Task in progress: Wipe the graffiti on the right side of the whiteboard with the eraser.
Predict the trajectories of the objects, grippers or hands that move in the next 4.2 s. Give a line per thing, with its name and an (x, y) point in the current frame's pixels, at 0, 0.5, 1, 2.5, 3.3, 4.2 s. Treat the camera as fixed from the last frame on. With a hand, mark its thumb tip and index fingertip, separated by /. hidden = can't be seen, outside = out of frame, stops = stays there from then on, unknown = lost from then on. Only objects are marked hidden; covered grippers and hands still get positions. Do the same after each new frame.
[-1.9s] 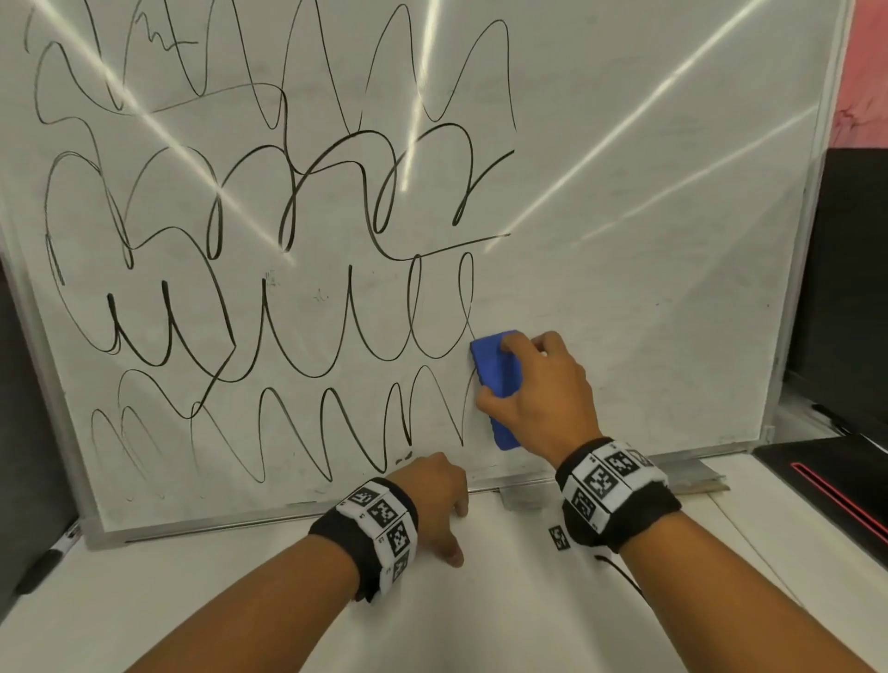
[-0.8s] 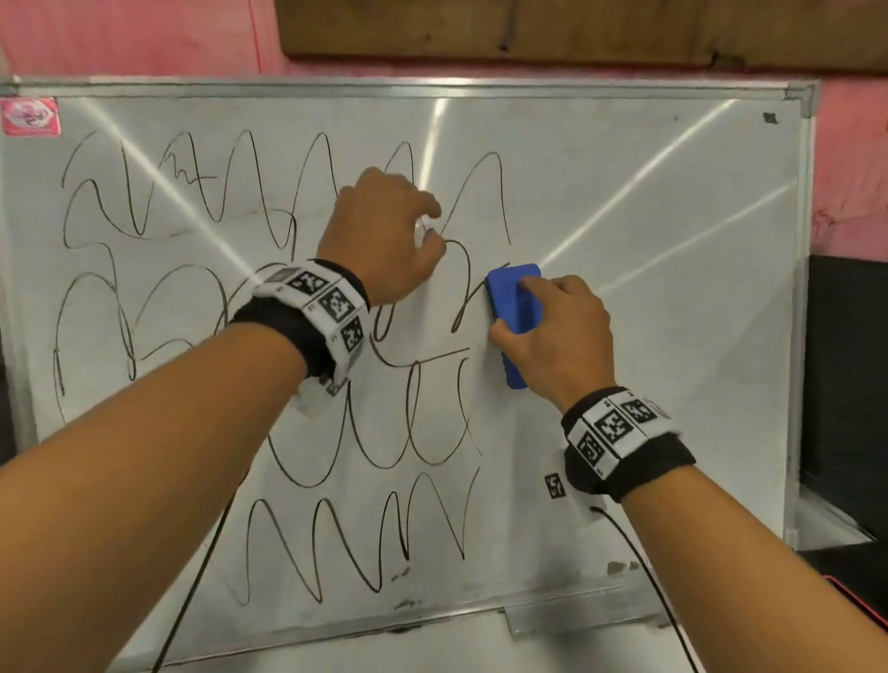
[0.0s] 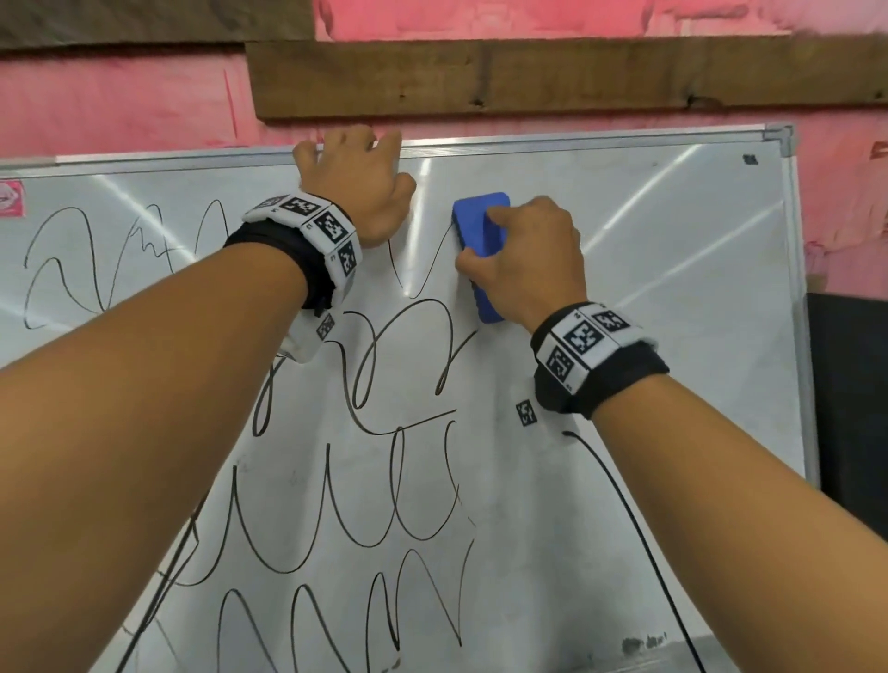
blue whiteboard eraser: (487, 254) (466, 268) (467, 342) (482, 494) (488, 621) (492, 659)
left hand: (398, 176)/(389, 151) (384, 173)/(388, 151) (385, 187)/(387, 143) (398, 312)/(403, 254) outside outside
right hand: (463, 246)/(491, 239) (439, 259)/(470, 252) (443, 342)/(467, 306) (456, 500)/(469, 442) (462, 632)/(469, 555) outside/(477, 623)

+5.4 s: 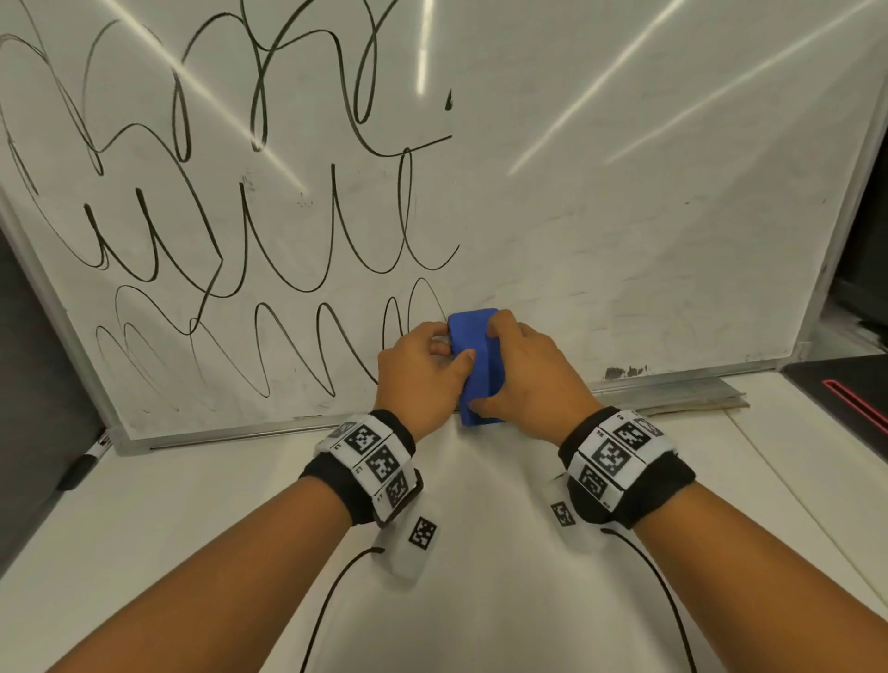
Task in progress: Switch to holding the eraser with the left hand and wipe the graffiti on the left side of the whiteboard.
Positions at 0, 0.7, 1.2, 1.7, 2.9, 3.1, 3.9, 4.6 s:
blue whiteboard eraser: (477, 365) (457, 393) (458, 389) (457, 367) (437, 367) (426, 359) (437, 348) (439, 322)
left hand: (469, 348)/(457, 329) (478, 406)/(459, 347) (478, 398)/(460, 349) (475, 380)/(463, 327) (416, 401)/(454, 367) (407, 389)/(441, 356) (427, 380)/(451, 338) (459, 334)/(441, 272)
right hand: (471, 406)/(487, 339) (539, 359)/(534, 345) (538, 353)/(542, 345) (543, 351)/(552, 326) (537, 344)/(553, 300) (540, 344)/(554, 302) (529, 346)/(545, 306) (531, 344)/(546, 308)

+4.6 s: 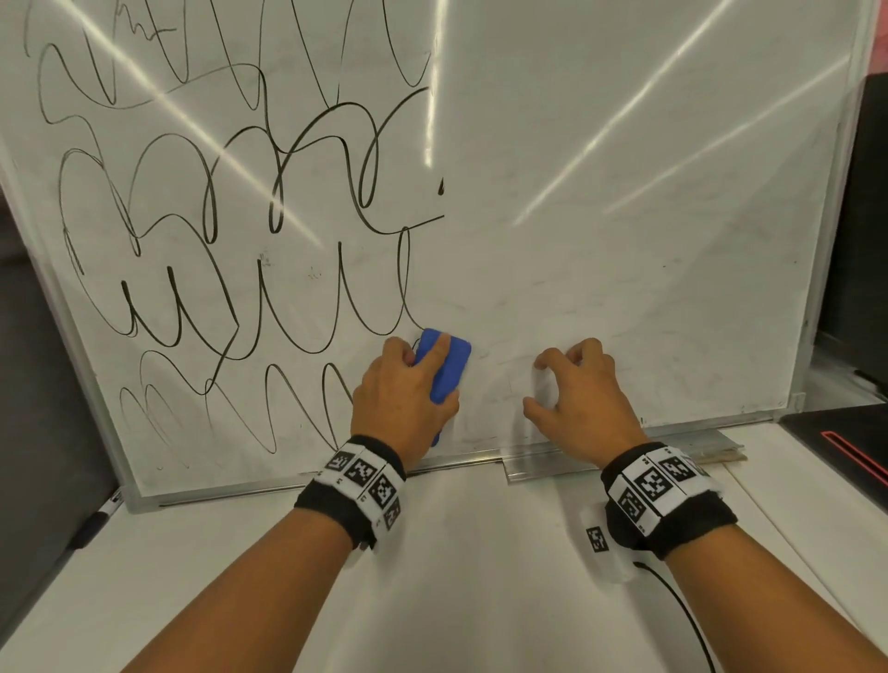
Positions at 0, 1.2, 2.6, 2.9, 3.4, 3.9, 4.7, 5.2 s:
blue whiteboard eraser: (436, 380) (428, 222) (414, 106) (415, 133) (396, 87) (381, 50) (400, 260) (405, 314)
left hand: (455, 391)/(437, 334) (452, 229)/(424, 162) (441, 102)/(410, 32) (441, 131)/(419, 72) (420, 78)/(387, 19) (408, 41)/outside (425, 256)/(392, 194) (428, 314)/(402, 256)
right hand: (525, 400)/(539, 365) (492, 177)/(513, 120) (489, 148)/(507, 97) (487, 158)/(506, 110) (474, 138)/(496, 98) (475, 153)/(495, 111) (470, 188)/(492, 145) (473, 213)/(490, 161)

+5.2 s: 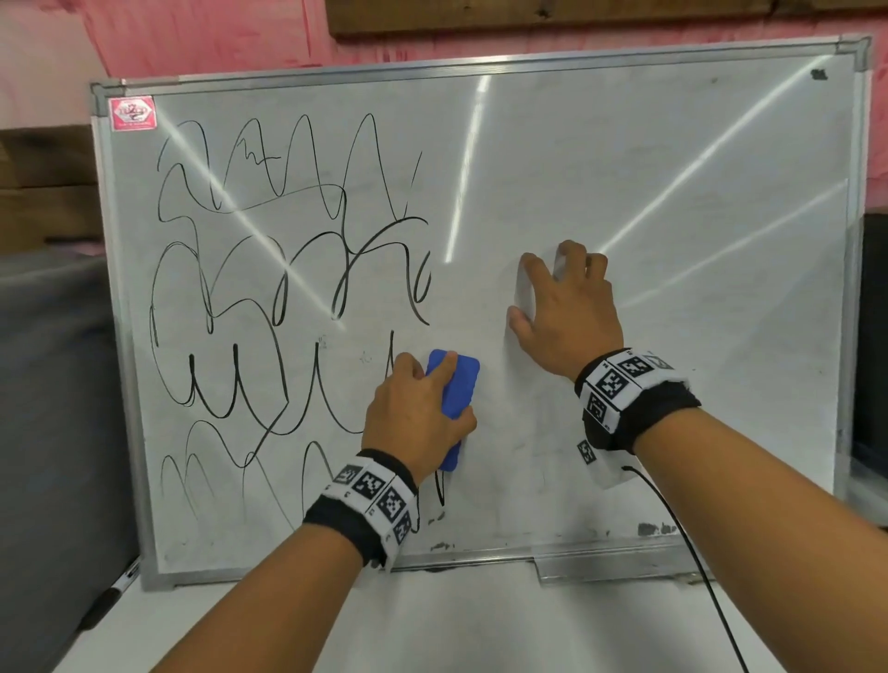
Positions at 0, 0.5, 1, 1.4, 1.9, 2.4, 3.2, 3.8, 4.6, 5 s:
blue whiteboard eraser: (448, 404) (449, 458) (433, 481) (433, 463) (428, 519) (423, 512) (411, 516) (391, 504) (401, 489) (379, 529)
left hand: (471, 406)/(448, 347) (472, 462)/(457, 409) (455, 488)/(440, 445) (457, 469)/(437, 428) (454, 527)/(443, 477) (428, 540)/(442, 495) (401, 549)/(446, 507) (385, 545)/(408, 487) (391, 533)/(424, 477) (366, 572)/(411, 530)
right hand: (517, 312)/(534, 267) (520, 343)/(534, 293) (521, 365)/(534, 312) (520, 368)/(534, 313) (519, 375)/(534, 317) (518, 381)/(534, 321) (518, 383)/(533, 323) (519, 385)/(533, 325) (516, 391)/(534, 330) (517, 395)/(533, 333)

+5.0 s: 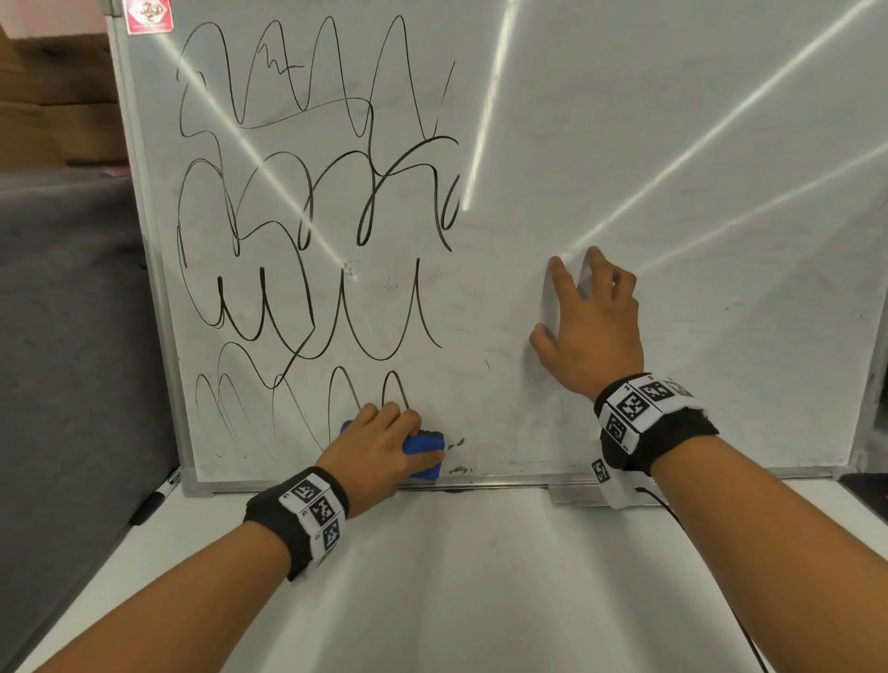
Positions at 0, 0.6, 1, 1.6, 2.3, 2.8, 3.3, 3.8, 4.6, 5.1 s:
blue whiteboard eraser: (401, 451) (382, 447) (419, 398) (430, 311) (437, 213) (437, 185) (442, 192) (446, 128) (485, 376) (494, 389)
left hand: (389, 489)/(432, 453) (371, 483)/(416, 448) (423, 431)/(438, 379) (449, 319)/(428, 263) (460, 206)/(427, 148) (461, 177)/(428, 119) (465, 183)/(432, 126) (476, 115)/(436, 65) (499, 404)/(494, 350) (494, 424)/(515, 374)
right hand: (542, 327)/(562, 265) (540, 328)/(562, 266) (539, 325)/(560, 267) (532, 290)/(554, 252) (539, 237)/(548, 203) (534, 235)/(548, 203) (533, 241)/(547, 203) (531, 244)/(547, 206) (534, 308)/(545, 269) (562, 315)/(555, 286)

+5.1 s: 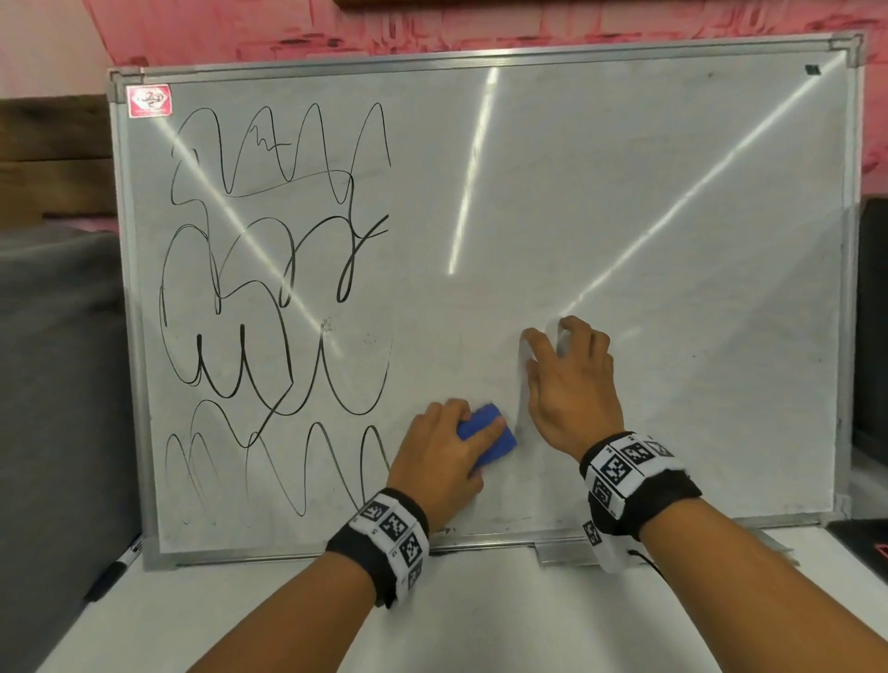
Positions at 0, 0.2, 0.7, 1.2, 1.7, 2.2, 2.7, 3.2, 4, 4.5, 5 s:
blue whiteboard eraser: (475, 443) (468, 486) (414, 495) (389, 485) (379, 455) (382, 443) (379, 397) (377, 361) (371, 341) (378, 328) (393, 312)
left hand: (475, 480)/(496, 427) (466, 521)/(496, 476) (431, 514)/(423, 469) (412, 481)/(380, 435) (403, 451)/(368, 408) (405, 437)/(370, 393) (401, 392)/(377, 353) (400, 354)/(371, 326) (189, 293)/(174, 260) (118, 284)/(137, 302) (108, 278)/(147, 306)
right hand: (540, 367)/(534, 337) (534, 371)/(529, 342) (507, 386)/(513, 354) (499, 395)/(511, 359) (493, 397)/(510, 361) (492, 400)/(510, 362) (480, 396)/(500, 360) (436, 374)/(453, 336) (344, 342)/(365, 314) (355, 333)/(373, 296) (369, 319)/(385, 279)

